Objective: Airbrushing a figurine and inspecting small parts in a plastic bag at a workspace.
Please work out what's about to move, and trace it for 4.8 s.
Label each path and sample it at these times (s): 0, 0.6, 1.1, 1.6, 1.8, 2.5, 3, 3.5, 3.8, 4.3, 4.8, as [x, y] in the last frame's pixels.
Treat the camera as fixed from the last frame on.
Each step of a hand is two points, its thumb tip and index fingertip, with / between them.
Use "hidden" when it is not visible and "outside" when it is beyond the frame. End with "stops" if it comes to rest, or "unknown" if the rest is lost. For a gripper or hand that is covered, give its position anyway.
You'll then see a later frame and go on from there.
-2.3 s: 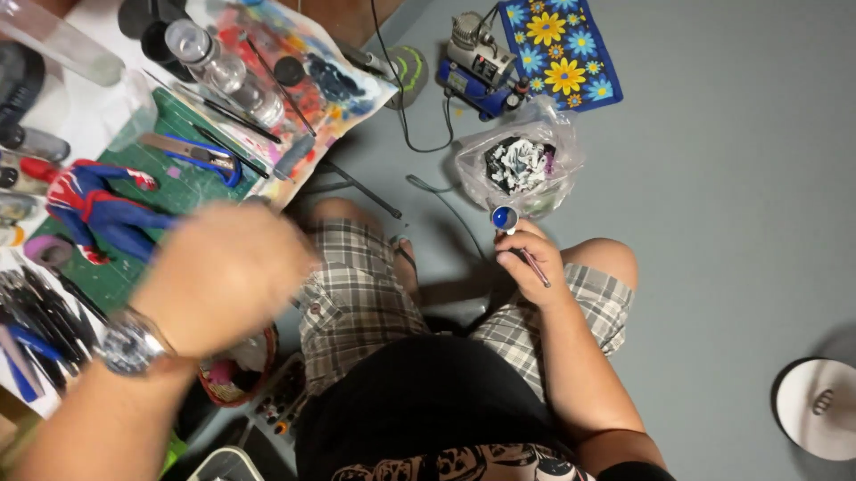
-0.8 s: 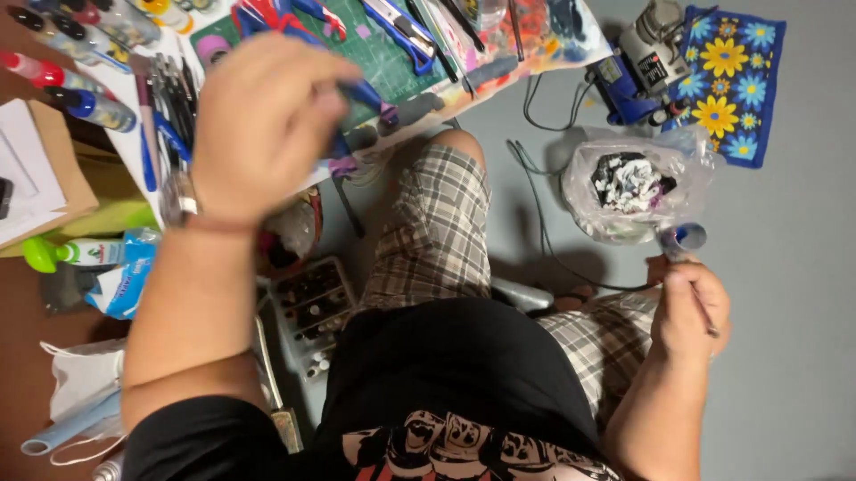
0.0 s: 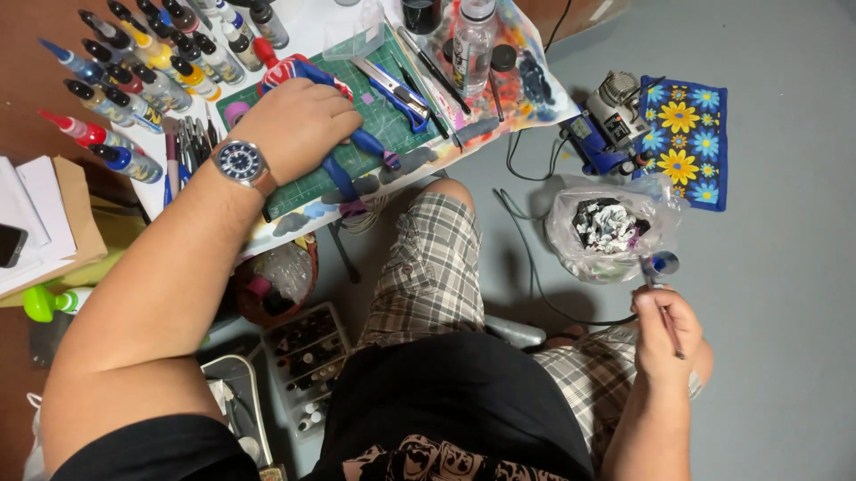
red and blue Spider-Man figurine: [316, 91] [405, 179] [469, 180] [470, 187] [471, 185] [479, 190] [484, 192] [489, 183] [508, 184] [517, 193] [517, 231]
airbrush with paint cup: [662, 307] [678, 289] [692, 305] [690, 308] [688, 307] [683, 312] [679, 314] [677, 313] [675, 316] [676, 317] [684, 319]
left hand: [335, 130]/[348, 128] [382, 272]/[382, 284] [353, 226]/[337, 199] [356, 215]/[341, 194] [357, 213]/[347, 188] [376, 221]/[369, 199] [385, 223]/[375, 204] [391, 192]/[390, 164] [413, 186]/[413, 167] [429, 193]/[431, 177] [435, 200]/[436, 184]
right hand: [646, 298]/[642, 304] [661, 280]/[655, 286] [671, 295]/[664, 303] [668, 297]/[661, 302] [672, 296]/[662, 303] [664, 298]/[658, 305] [660, 299]/[654, 307] [654, 300]/[651, 304] [654, 300]/[651, 309] [652, 303]/[649, 312] [665, 305]/[657, 315]

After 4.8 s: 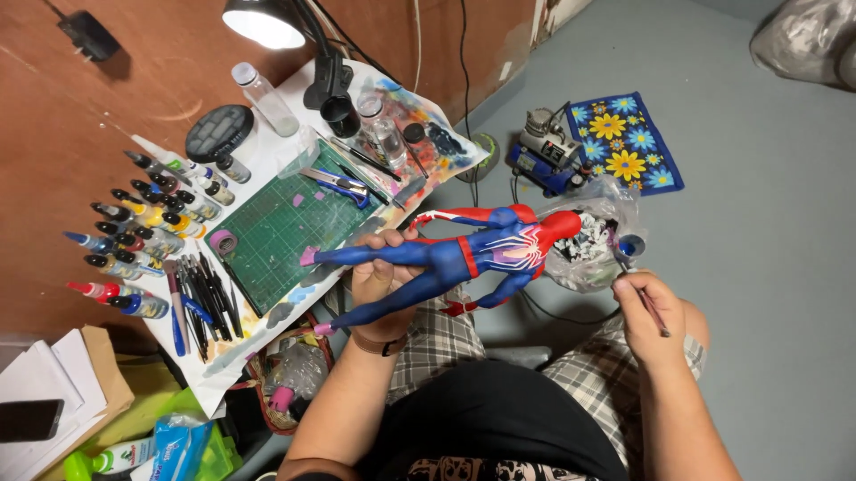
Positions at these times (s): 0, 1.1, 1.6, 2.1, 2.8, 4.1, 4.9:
red and blue Spider-Man figurine: [457, 259] [540, 216] [558, 208] [587, 196] [588, 198] [547, 157] [549, 155]
airbrush with paint cup: [638, 289] [679, 217] [671, 198] [710, 183] [692, 202] [594, 229] [598, 220]
left hand: [381, 256]/[380, 243] [551, 213]/[554, 203] [571, 205]/[574, 194] [606, 190]/[609, 180] [595, 193]/[608, 186] [555, 154]/[559, 144] [551, 148]/[558, 143]
right hand: [618, 282]/[616, 294] [664, 214]/[660, 225] [657, 194]/[653, 197] [700, 178]/[715, 166] [679, 198]/[688, 191] [589, 227]/[593, 225] [592, 219]/[596, 218]

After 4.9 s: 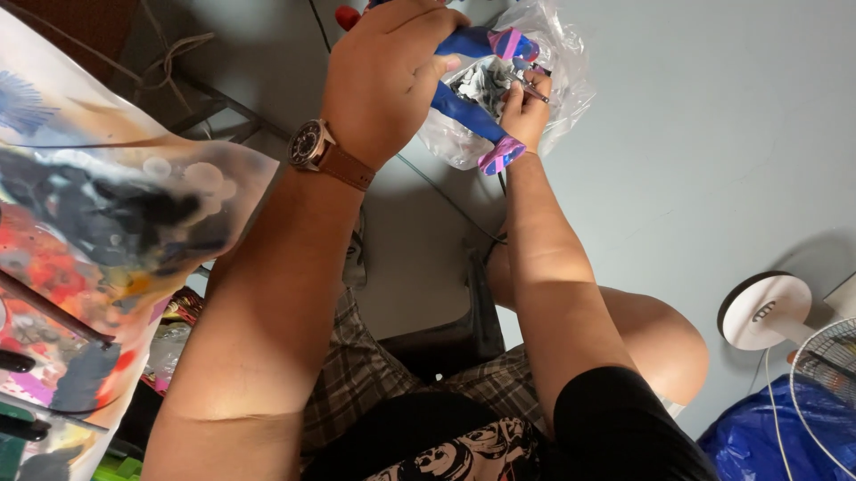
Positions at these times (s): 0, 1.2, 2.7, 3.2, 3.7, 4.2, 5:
red and blue Spider-Man figurine: [439, 69] [478, 104] [519, 106] [519, 108] [518, 108] [530, 130] [520, 114]
airbrush with paint cup: [527, 84] [605, 116] [760, 252] [759, 247] [757, 245] [786, 296] [774, 269]
left hand: [443, 44]/[458, 34] [489, 89]/[506, 57] [539, 96]/[549, 69] [538, 98]/[550, 71] [535, 100]/[547, 71] [543, 125]/[566, 108] [536, 102]/[548, 74]
right hand: [519, 83]/[524, 79] [599, 122]/[612, 115] [731, 241]/[766, 214] [731, 236]/[764, 213] [727, 232]/[761, 210] [756, 281]/[796, 253] [744, 254]/[775, 233]

